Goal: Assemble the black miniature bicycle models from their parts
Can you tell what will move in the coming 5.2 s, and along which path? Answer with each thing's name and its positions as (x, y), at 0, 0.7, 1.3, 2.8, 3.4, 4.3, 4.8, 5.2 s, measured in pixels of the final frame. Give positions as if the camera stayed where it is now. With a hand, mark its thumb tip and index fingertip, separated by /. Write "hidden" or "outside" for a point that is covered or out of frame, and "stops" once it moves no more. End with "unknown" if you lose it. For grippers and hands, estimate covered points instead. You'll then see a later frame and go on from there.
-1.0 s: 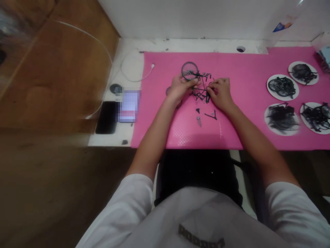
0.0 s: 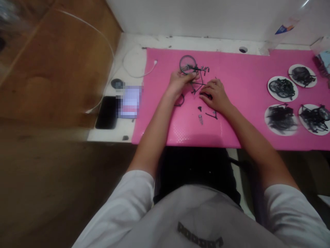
black miniature bicycle frame with front wheel: (194, 72) (196, 73) (194, 72) (190, 69) (191, 69) (185, 67) (181, 64) (182, 64)
left hand: (198, 72)/(194, 67) (198, 74)/(194, 66) (192, 66)/(192, 68) (186, 67)/(190, 66) (190, 64)/(192, 66) (182, 59)/(186, 61) (177, 59)/(181, 59) (179, 61)/(181, 59)
right hand: (198, 96)/(198, 95) (200, 95)/(199, 93) (196, 99)/(199, 98) (205, 88)/(210, 89) (214, 82)/(209, 90) (201, 93)/(204, 94) (217, 80)/(212, 77) (205, 94)/(208, 90)

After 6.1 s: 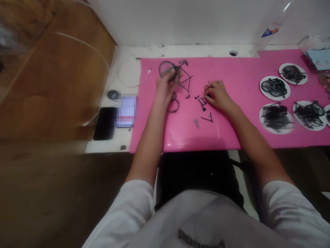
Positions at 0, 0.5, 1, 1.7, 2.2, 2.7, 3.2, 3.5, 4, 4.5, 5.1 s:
black miniature bicycle frame with front wheel: (177, 73) (180, 75) (194, 80) (198, 81) (199, 82) (199, 82) (200, 82) (199, 81) (198, 82) (205, 83) (207, 84)
left hand: (172, 68)/(175, 67) (177, 68)/(178, 69) (190, 79)/(191, 75) (198, 80)/(197, 73) (199, 81)/(197, 75) (202, 87)/(197, 73) (201, 88)/(196, 73) (200, 84)/(196, 73) (196, 81)/(196, 79) (201, 86)/(200, 80) (208, 87)/(204, 79)
right hand: (202, 97)/(204, 98) (207, 85)/(210, 86) (202, 88)/(208, 89) (201, 90)/(207, 87) (199, 91)/(206, 84) (200, 91)/(206, 86) (197, 98)/(199, 93) (196, 99)/(197, 96) (196, 98)/(195, 96) (199, 94)/(198, 92) (203, 89)/(203, 89)

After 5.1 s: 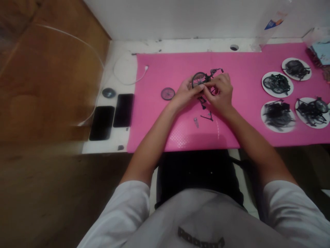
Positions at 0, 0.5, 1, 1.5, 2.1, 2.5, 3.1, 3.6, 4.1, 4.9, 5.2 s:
black miniature bicycle frame with front wheel: (207, 81) (207, 80) (208, 79) (209, 78) (208, 78) (188, 67) (181, 68) (184, 68) (194, 70) (206, 78) (206, 79)
left hand: (208, 83)/(203, 75) (209, 83)/(205, 78) (208, 87)/(207, 75) (209, 86)/(204, 77) (207, 83)/(201, 76) (186, 67)/(180, 66) (177, 62)/(173, 70) (184, 68)/(176, 70) (194, 78)/(188, 75) (208, 85)/(200, 82) (208, 86)/(201, 83)
right hand: (202, 86)/(203, 87) (201, 86)/(202, 88) (201, 86)/(203, 88) (204, 85)/(203, 87) (203, 85)/(203, 86) (196, 95)/(200, 96) (197, 99)/(196, 97) (196, 98)/(196, 99) (198, 90)/(195, 90) (207, 86)/(201, 81) (206, 84)/(201, 81)

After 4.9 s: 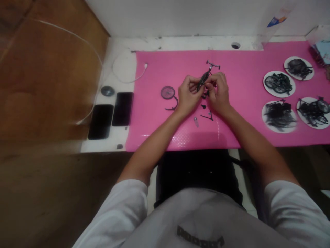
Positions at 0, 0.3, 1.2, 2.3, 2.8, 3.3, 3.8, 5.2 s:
right hand: (207, 84)/(201, 80) (207, 83)/(201, 79) (205, 82)/(201, 80) (204, 85)/(203, 84) (205, 85)/(204, 84) (205, 84)/(204, 83) (205, 84)/(202, 81) (205, 86)/(205, 86)

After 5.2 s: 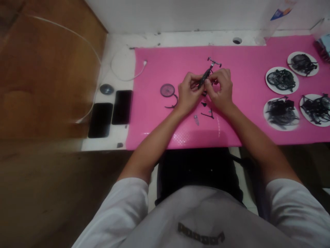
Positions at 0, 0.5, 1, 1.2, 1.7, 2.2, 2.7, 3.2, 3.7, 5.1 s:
left hand: (206, 84)/(202, 79) (206, 85)/(203, 77) (204, 85)/(202, 76) (205, 85)/(202, 77) (205, 86)/(202, 77) (206, 86)/(204, 76) (208, 85)/(206, 77) (207, 85)/(204, 73) (206, 84)/(205, 76) (206, 84)/(205, 72)

